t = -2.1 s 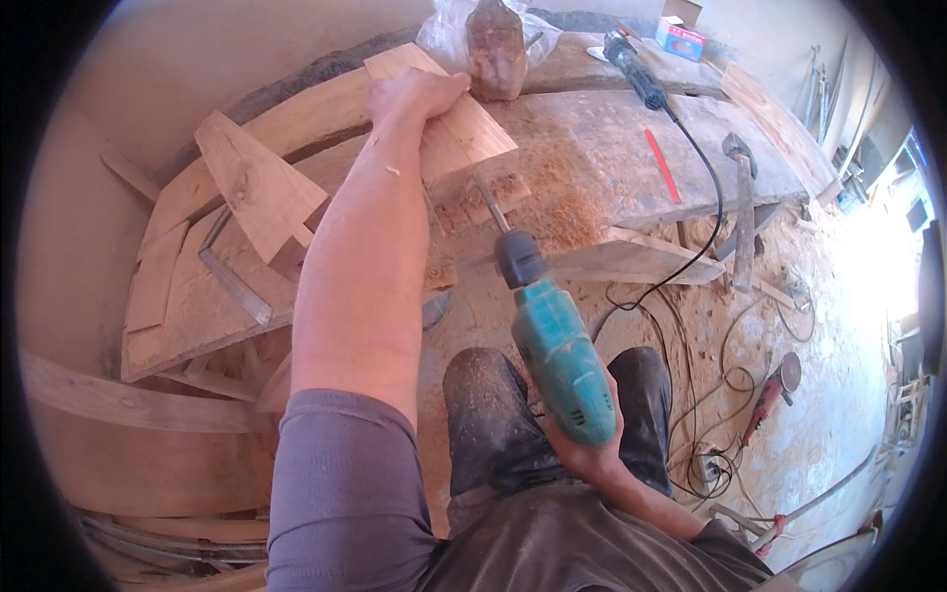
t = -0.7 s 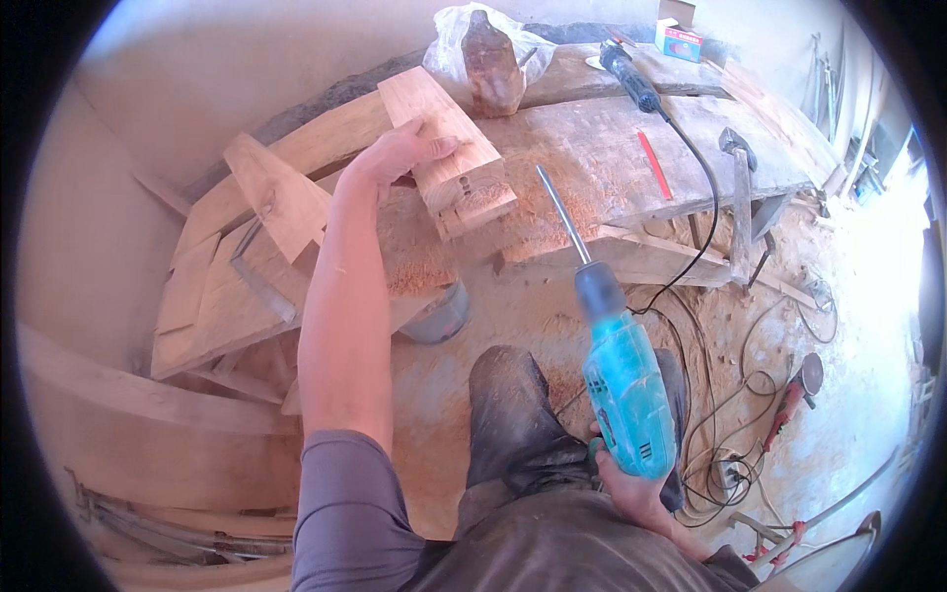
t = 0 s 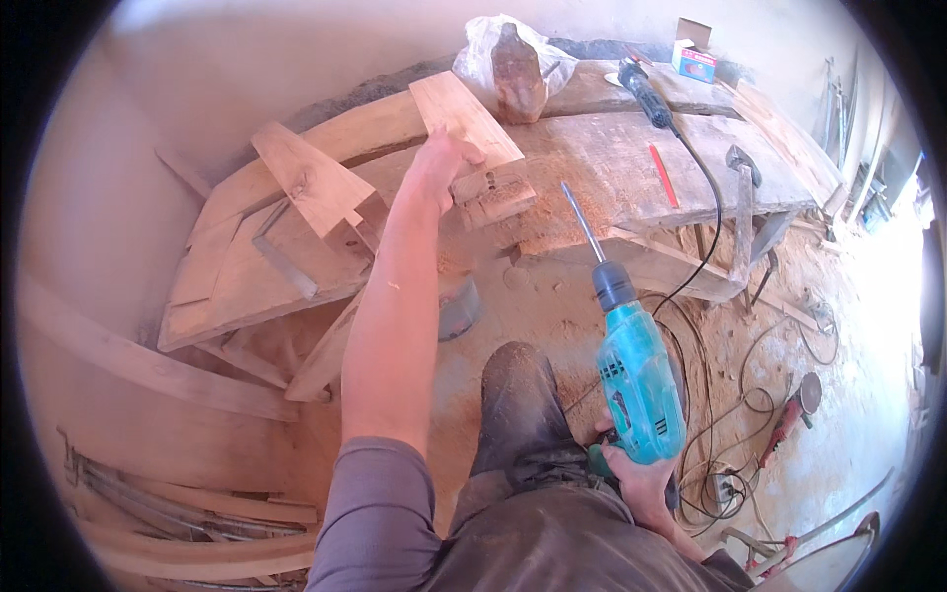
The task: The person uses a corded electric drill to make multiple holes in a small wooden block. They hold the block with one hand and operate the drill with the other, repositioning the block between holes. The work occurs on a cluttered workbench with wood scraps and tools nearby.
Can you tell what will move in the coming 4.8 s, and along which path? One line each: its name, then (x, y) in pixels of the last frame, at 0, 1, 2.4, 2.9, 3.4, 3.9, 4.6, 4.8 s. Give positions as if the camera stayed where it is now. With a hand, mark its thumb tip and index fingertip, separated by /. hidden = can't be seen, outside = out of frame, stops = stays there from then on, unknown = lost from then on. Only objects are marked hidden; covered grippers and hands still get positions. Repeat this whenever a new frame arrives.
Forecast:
teal corded electric drill: (638, 377) (650, 364) (671, 364) (679, 369) stops
wooden block with tenon and drilled holes: (471, 144) (469, 145) (436, 244) (435, 247) (432, 234) (439, 240) (506, 184) (515, 184)
left hand: (480, 146)/(453, 133) (469, 151)/(461, 150) (367, 293)/(389, 277) (390, 303)/(446, 267) (402, 286)/(443, 246) (409, 303)/(465, 263) (483, 195)/(455, 187) (510, 204)/(441, 178)
right hand: (608, 451)/(622, 408) (623, 440)/(633, 400) (654, 436)/(660, 386) (661, 444)/(667, 389) (659, 442)/(666, 391) stops

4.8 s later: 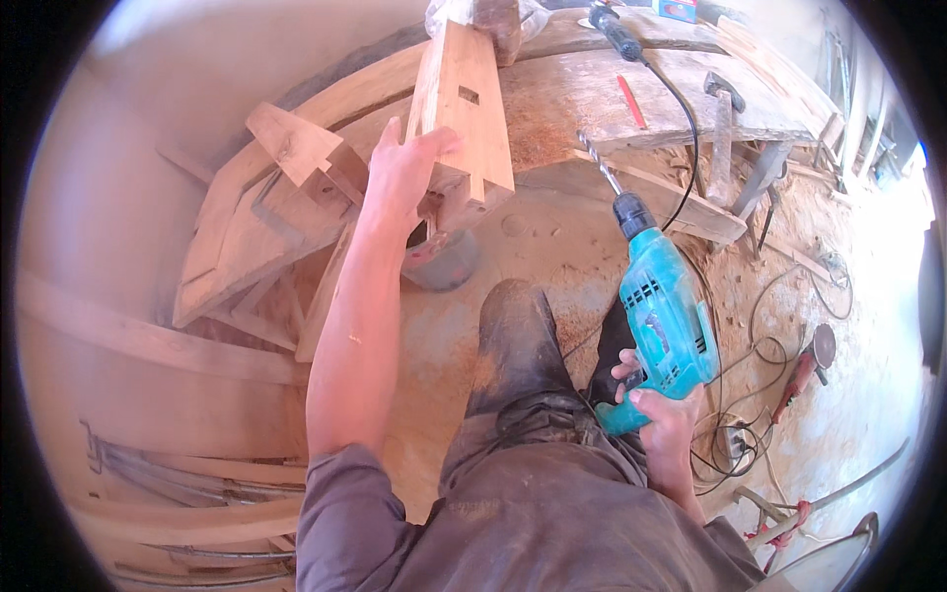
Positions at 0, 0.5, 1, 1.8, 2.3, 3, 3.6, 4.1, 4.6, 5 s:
teal corded electric drill: (666, 308) (678, 308) (683, 311) (680, 317) (675, 318) (643, 332) (622, 314) (604, 336) (588, 309) (589, 303)
wooden block with tenon and drilled holes: (460, 121) (438, 128) (433, 147) (476, 122) (478, 127) (470, 110) stops
left hand: (450, 139)/(389, 127) (430, 139)/(416, 144) (415, 169)/(425, 174) (464, 145)/(442, 129) (486, 102)/(432, 92) (486, 62)/(443, 54) (480, 51)/(447, 54) (479, 55)/(455, 48) (481, 54)/(455, 51) (482, 53)/(463, 56)
right hand: (638, 395)/(649, 337) (649, 388)/(663, 333) (654, 389)/(667, 335) (648, 394)/(667, 338) (643, 397)/(660, 341) (624, 409)/(622, 369) (606, 394)/(602, 351) (585, 409)/(613, 351) (572, 383)/(610, 317) (576, 383)/(617, 308)

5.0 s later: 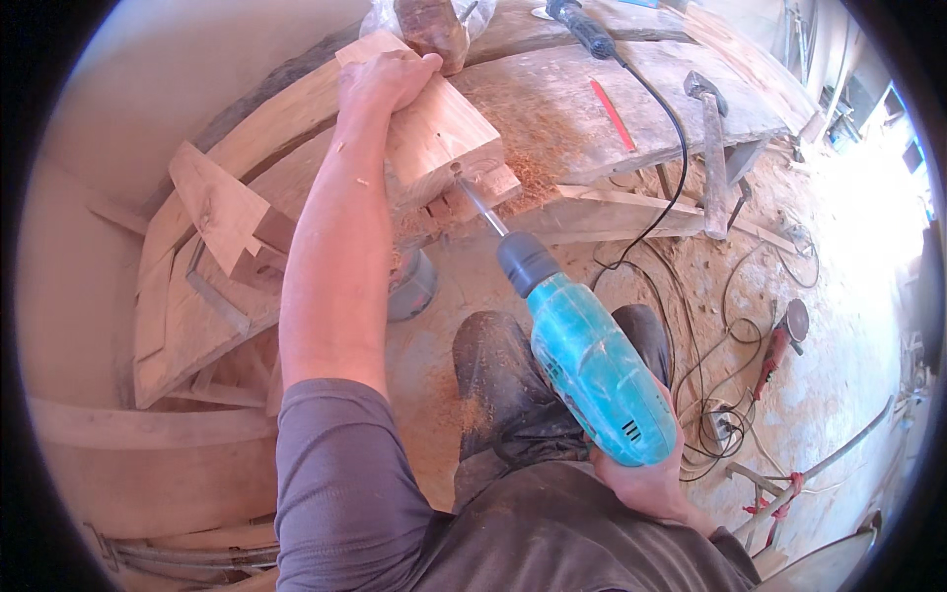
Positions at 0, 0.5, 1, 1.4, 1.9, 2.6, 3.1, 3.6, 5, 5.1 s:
teal corded electric drill: (595, 364) (620, 361) (638, 343) (599, 371) (583, 365) (616, 362) (594, 367) (591, 358) (631, 398) (640, 396)
right hand: (590, 448)/(626, 367) (623, 452)/(672, 357) (668, 443)/(709, 331) (605, 453)/(645, 368) (582, 437)/(613, 366) (619, 461)/(668, 353) (599, 442)/(633, 362) (591, 430)/(614, 357) (623, 480)/(669, 403) (626, 487)/(669, 411)

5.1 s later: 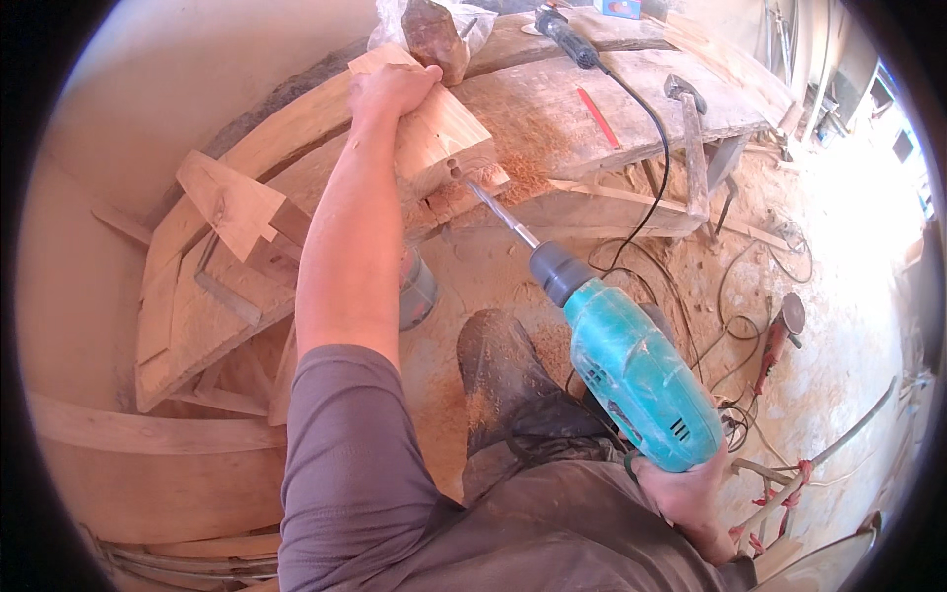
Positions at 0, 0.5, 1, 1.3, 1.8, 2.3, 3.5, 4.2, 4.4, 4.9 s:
teal corded electric drill: (639, 370) (647, 358) (651, 342) (644, 345) (636, 346) (590, 359) (576, 371) (565, 375) (564, 378) (578, 390)
wooden block with tenon and drilled holes: (431, 130) (434, 133) (440, 130) (442, 129) (442, 129) (451, 128) (439, 132) stops
right hand: (634, 462)/(669, 382) (645, 454)/(681, 373) (647, 442)/(681, 362) (633, 444)/(670, 368) (625, 438)/(665, 360) (587, 436)/(627, 352) (571, 435)/(609, 358) (560, 432)/(597, 362) (558, 436)/(597, 366) (564, 449)/(608, 385)

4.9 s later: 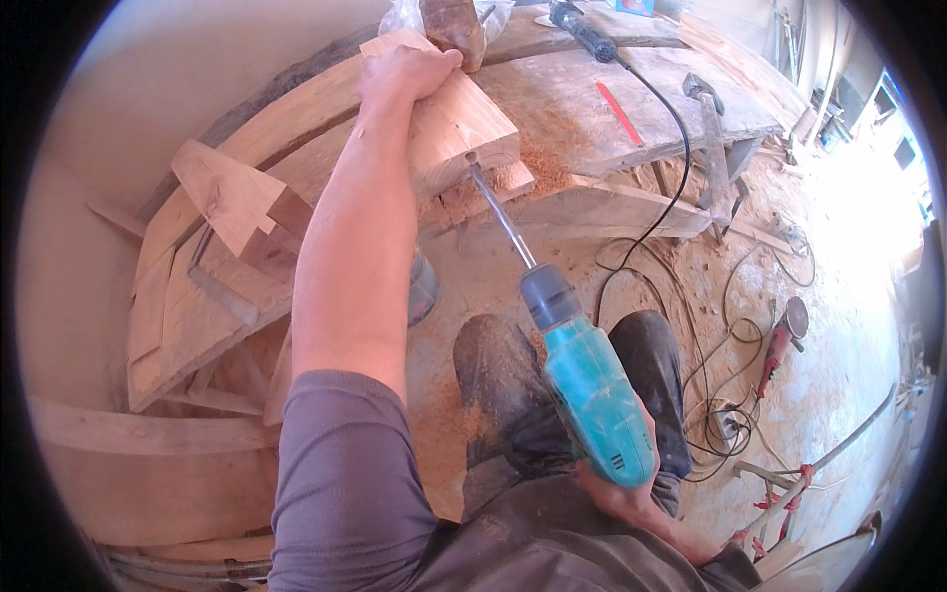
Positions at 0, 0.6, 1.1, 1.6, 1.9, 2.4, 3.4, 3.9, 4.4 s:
teal corded electric drill: (596, 397) (589, 370) (615, 352) (645, 330) (650, 322) (667, 290) (629, 347) (613, 325) (605, 356)
left hand: (454, 60)/(412, 66) (452, 58)/(424, 65) (456, 58)/(423, 67) (454, 59)/(432, 66) (456, 58)/(434, 67) (460, 57)/(432, 66) (468, 59)/(424, 59) stops
right hand: (580, 458)/(627, 393) (574, 442)/(611, 377) (617, 438)/(656, 352) (678, 429)/(707, 318) (711, 420)/(736, 298) (762, 396)/(768, 226) (690, 455)/(723, 321) (714, 448)/(735, 254) (660, 470)/(702, 336)

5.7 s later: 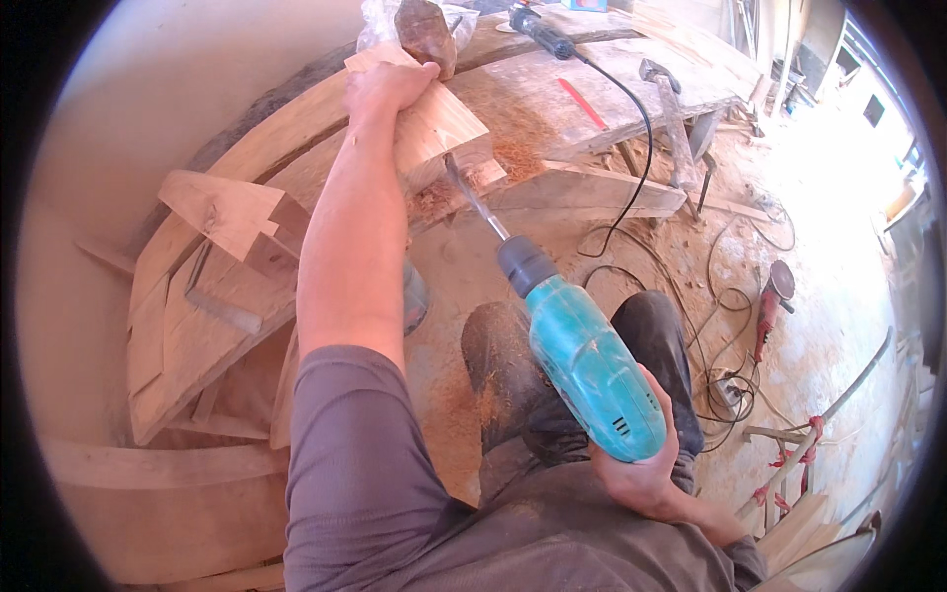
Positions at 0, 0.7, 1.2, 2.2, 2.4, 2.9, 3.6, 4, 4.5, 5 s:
teal corded electric drill: (589, 364) (565, 343) (612, 378) (588, 120) (571, 106) (528, 84) (543, 91) stops
wooden block with tenon and drilled holes: (426, 126) (426, 131) (432, 118) (421, 134) (414, 135) (412, 134) (425, 119) (424, 120) (423, 124) (421, 156)
left hand: (435, 71)/(395, 80) (434, 71)/(394, 80) (440, 62)/(404, 70) (385, 120)/(377, 115) (374, 125)/(371, 120) (368, 126)/(365, 124) (417, 195)/(395, 191) (429, 249)/(408, 241) (417, 272)/(397, 265) (410, 107)/(397, 98)
right hand: (593, 442)/(640, 364) (573, 429)/(615, 344) (615, 458)/(664, 379) (594, 169)/(577, 151) (564, 147)/(548, 135) (515, 102)/(511, 98) (493, 194)/(483, 199) (476, 165)/(454, 186) (465, 173)/(452, 189) (534, 192)/(522, 193)

